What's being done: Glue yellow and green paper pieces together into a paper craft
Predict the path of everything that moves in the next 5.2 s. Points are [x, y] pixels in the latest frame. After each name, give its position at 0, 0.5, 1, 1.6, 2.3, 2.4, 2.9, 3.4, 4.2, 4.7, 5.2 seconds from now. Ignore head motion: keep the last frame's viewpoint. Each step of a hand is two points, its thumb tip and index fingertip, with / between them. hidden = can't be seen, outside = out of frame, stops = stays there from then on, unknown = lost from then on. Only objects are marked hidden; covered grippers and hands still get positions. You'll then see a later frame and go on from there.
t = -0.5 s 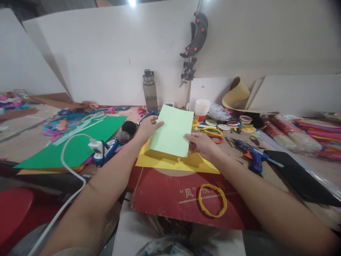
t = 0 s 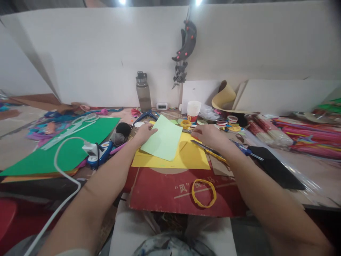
light green paper: [163, 138] [163, 142] [164, 144] [166, 145] [165, 144] [165, 144] [165, 145] [164, 145] [161, 150] [163, 150] [163, 143]
blue and yellow utility knife: hidden hidden [206, 124] [199, 126] [199, 125] [199, 125] [203, 120] [194, 120] [201, 133] stops
left hand: [157, 129]/[155, 131] [156, 135]/[155, 134] [159, 133]/[157, 134] [163, 130]/[162, 134] [159, 130]/[159, 133] [159, 130]/[159, 134] [159, 130]/[159, 133] [159, 131]/[159, 132] [162, 134]/[166, 127] [162, 136]/[164, 131] [162, 134]/[162, 133]

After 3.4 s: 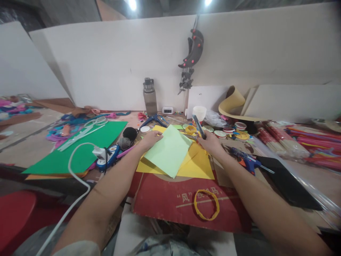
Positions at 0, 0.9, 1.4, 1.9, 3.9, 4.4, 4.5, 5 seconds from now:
light green paper: [169, 150] [165, 156] [167, 156] [168, 149] [173, 143] [171, 142] [169, 141] [173, 140]
blue hot glue gun: [249, 161] [249, 161] [249, 161] [249, 161] hidden [182, 141] [185, 138] [199, 135]
blue and yellow utility knife: [199, 127] [206, 142] stops
left hand: [164, 137]/[164, 138] [166, 140]/[171, 133] [167, 141]/[169, 136] [167, 140]/[167, 138] [163, 136]/[163, 133] stops
right hand: [197, 138]/[199, 133] [181, 160]/[174, 148] [183, 167]/[176, 154] [183, 158]/[181, 159] unknown

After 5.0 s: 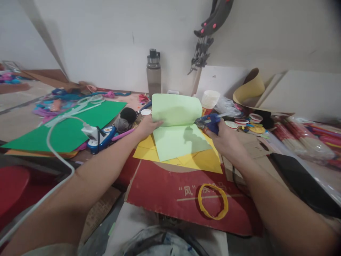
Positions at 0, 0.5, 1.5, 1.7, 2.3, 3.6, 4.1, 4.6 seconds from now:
light green paper: [177, 126] [178, 128] [178, 128] [177, 129] [177, 128] [174, 120] [174, 125] [172, 122]
blue hot glue gun: [209, 122] [197, 126] [205, 123] [204, 124] [200, 126] [168, 131] [158, 132] [163, 131]
left hand: [168, 123]/[165, 119] [169, 125]/[168, 120] [167, 124]/[166, 121] [166, 124]/[165, 121] [164, 126]/[161, 121] [161, 124]/[161, 115] stops
right hand: [206, 131]/[209, 125] [198, 135]/[198, 128] [204, 132]/[208, 127] [204, 132]/[206, 127] [199, 134]/[202, 128] [172, 139]/[174, 133] [162, 139]/[165, 133] [168, 138]/[171, 133]

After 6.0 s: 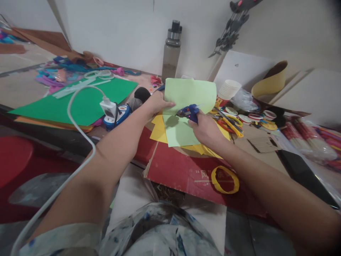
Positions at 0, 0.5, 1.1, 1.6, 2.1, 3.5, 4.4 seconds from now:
blue hot glue gun: [190, 112] [182, 114] [184, 113] [199, 113] [199, 113] [213, 113] [206, 116]
right hand: [188, 121]/[188, 117] [181, 123]/[182, 117] [182, 122]/[182, 116] [197, 122]/[199, 118] [197, 122]/[198, 119] [210, 121]/[213, 117] [207, 124]/[209, 119]

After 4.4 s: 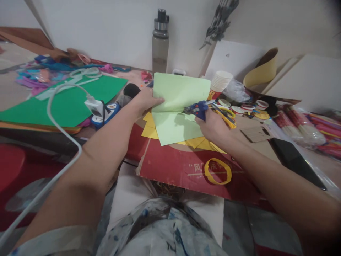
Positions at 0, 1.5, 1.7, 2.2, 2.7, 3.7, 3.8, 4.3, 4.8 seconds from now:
blue hot glue gun: [198, 110] [190, 111] [185, 111] [189, 110] [185, 114] [171, 112] [173, 114] [172, 119] [174, 120]
right hand: [199, 118]/[201, 113] [188, 120]/[190, 117] [188, 120]/[189, 118] [187, 120]/[189, 118] [185, 122]/[187, 119] [173, 122]/[174, 118] [173, 122]/[174, 118] [171, 127]/[172, 125] [173, 127]/[174, 124]

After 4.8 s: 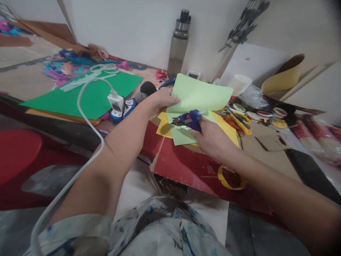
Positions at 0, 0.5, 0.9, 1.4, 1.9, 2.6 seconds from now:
blue hot glue gun: [190, 119] [198, 119] [198, 112] [218, 116] [212, 112] [205, 112]
right hand: [188, 127]/[189, 124] [197, 126]/[198, 124] [195, 123]/[196, 119] [215, 126]/[216, 123] [212, 122]/[213, 118] [207, 119]/[206, 116]

